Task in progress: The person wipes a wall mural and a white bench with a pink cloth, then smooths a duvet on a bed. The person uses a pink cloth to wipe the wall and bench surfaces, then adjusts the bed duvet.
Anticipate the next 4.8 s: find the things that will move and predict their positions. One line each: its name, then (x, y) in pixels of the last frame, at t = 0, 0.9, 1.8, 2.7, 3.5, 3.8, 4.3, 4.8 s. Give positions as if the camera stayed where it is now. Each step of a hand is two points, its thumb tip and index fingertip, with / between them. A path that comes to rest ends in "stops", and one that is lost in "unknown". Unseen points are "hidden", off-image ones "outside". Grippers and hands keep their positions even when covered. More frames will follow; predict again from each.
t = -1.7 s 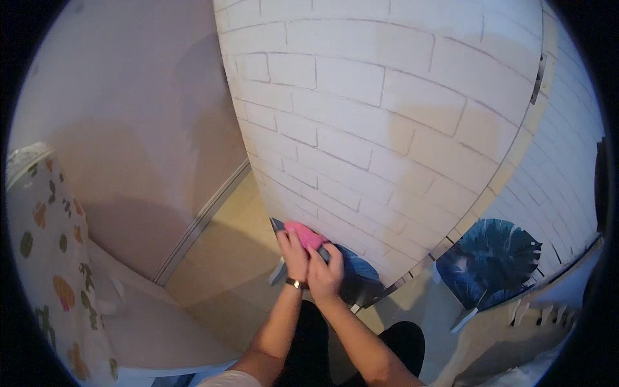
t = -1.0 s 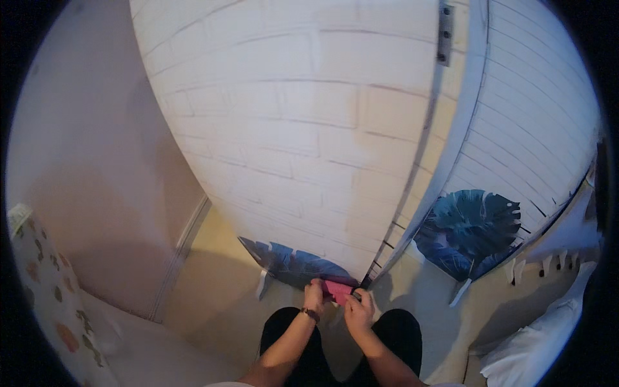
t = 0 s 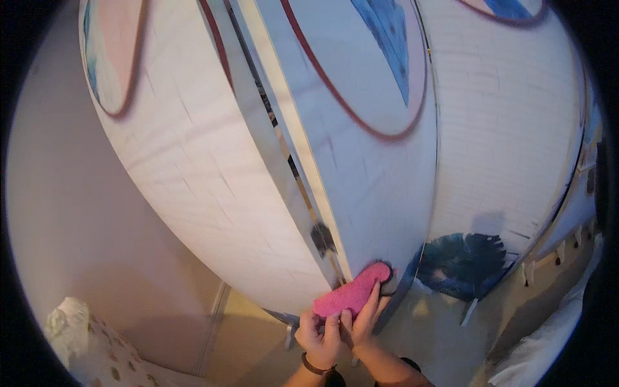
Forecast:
pink and gray cleaning cloth: (354, 292) outside outside (416, 104) (402, 203) (379, 101) (399, 242) (365, 82)
left hand: (333, 315)/(326, 306) (241, 140)/(228, 91) (375, 78)/outside (409, 125)/(396, 68) (386, 237)/(393, 170) (387, 250)/(386, 174) (385, 279)/(396, 234) (364, 305)/(370, 253)
right hand: (340, 310)/(376, 279) outside outside (421, 85)/(428, 88) (408, 186)/(413, 185) (368, 110)/(395, 87) (406, 224)/(417, 213) (350, 113)/(379, 64)

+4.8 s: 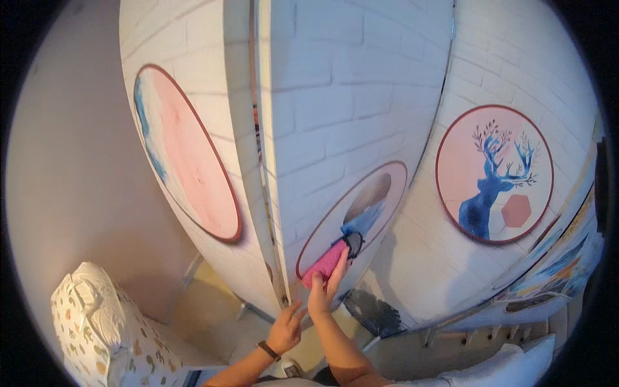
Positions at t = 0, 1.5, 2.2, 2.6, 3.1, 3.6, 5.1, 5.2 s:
pink and gray cleaning cloth: (331, 260) (357, 259) (346, 286) (347, 291) (326, 296) (311, 322) (319, 316) (318, 316)
left hand: (297, 325)/(305, 310) (332, 308)/(337, 289) (331, 316)/(335, 301) (334, 314)/(337, 304) (318, 326)/(318, 317) (311, 335)/(312, 328) (320, 324)/(319, 318) (321, 323)/(319, 317)
right hand: (316, 274)/(345, 249) (352, 262)/(369, 248) (343, 288)/(358, 277) (347, 291)/(358, 284) (319, 303)/(334, 294) (306, 327)/(319, 320) (322, 311)/(326, 310) (322, 311)/(326, 309)

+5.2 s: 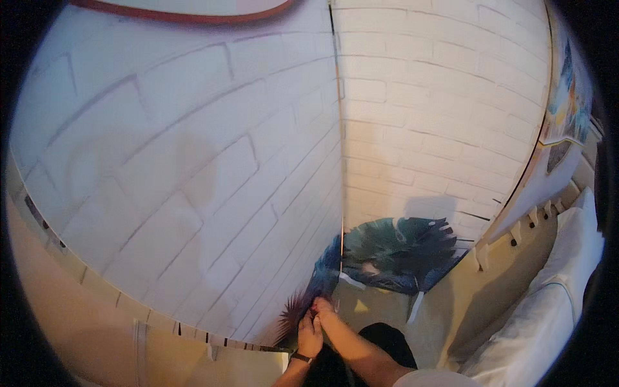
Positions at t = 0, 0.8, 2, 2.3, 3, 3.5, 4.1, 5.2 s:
pink and gray cleaning cloth: (314, 310) (454, 111) outside hidden outside (503, 102) (381, 37) (506, 116)
left hand: (319, 318)/(313, 309) (486, 181)/(463, 145) unknown
right hand: (314, 298)/(320, 294) (460, 135)/(461, 126) outside unknown

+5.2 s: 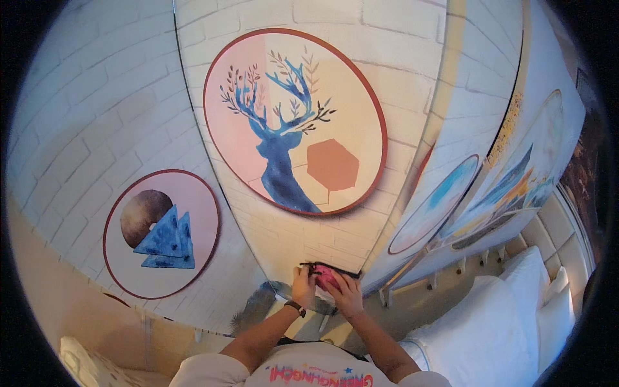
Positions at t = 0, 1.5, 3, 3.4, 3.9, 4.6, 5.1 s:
pink and gray cleaning cloth: (328, 276) (295, 281) (322, 289) (316, 299) (294, 274) (303, 291) (315, 306)
left hand: (313, 273)/(308, 266) (287, 280)/(283, 278) (306, 288)/(303, 279) (302, 296)/(301, 288) (281, 273)/(277, 267) (293, 288)/(291, 283) (304, 302)/(302, 297)
right hand: (333, 290)/(326, 282) (300, 293)/(297, 284) (329, 301)/(329, 296) (320, 309)/(320, 306) (297, 285)/(294, 280) (308, 299)/(304, 293) (320, 312)/(321, 306)

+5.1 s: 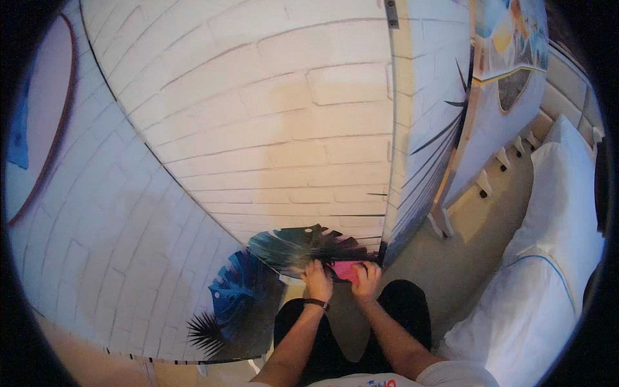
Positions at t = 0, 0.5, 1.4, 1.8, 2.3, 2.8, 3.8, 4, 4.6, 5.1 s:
pink and gray cleaning cloth: (345, 270) (349, 252) (342, 209) (329, 215) hidden hidden hidden hidden hidden outside
left hand: (325, 270)/(320, 262) (333, 257)/(324, 249) (310, 217)/(300, 198) (300, 217)/(293, 194) unknown
right hand: (357, 276)/(355, 266) (362, 266)/(360, 254) (336, 225)/(349, 221) (330, 227)/(348, 215) unknown

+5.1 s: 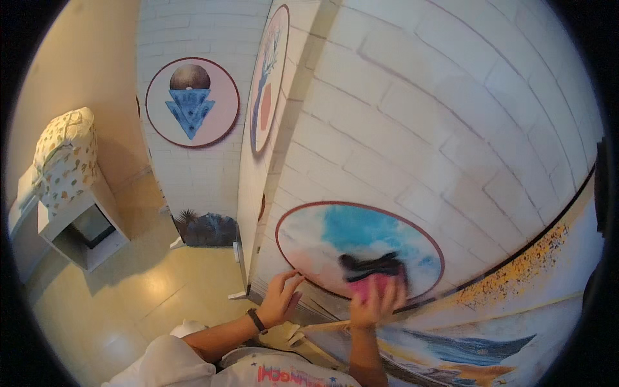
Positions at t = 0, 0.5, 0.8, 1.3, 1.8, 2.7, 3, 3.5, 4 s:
pink and gray cleaning cloth: (374, 275) (329, 302) (382, 276) (320, 287) (279, 279) (328, 308) (362, 297) (331, 309) (287, 282)
left hand: (297, 292)/(301, 276) (313, 309)/(311, 296) (313, 311)/(310, 299) (303, 298)/(300, 283) (272, 285)/(279, 289) (317, 309)/(321, 313) (342, 302)/(343, 296) (325, 314)/(323, 310) (283, 297)/(270, 287)
right hand: (365, 286)/(369, 279) (328, 310)/(326, 303) (373, 293)/(378, 282) (317, 295)/(313, 288) (279, 288)/(274, 278) (321, 313)/(326, 305) (355, 309)/(354, 302) (325, 316)/(323, 310) (287, 294)/(282, 283)

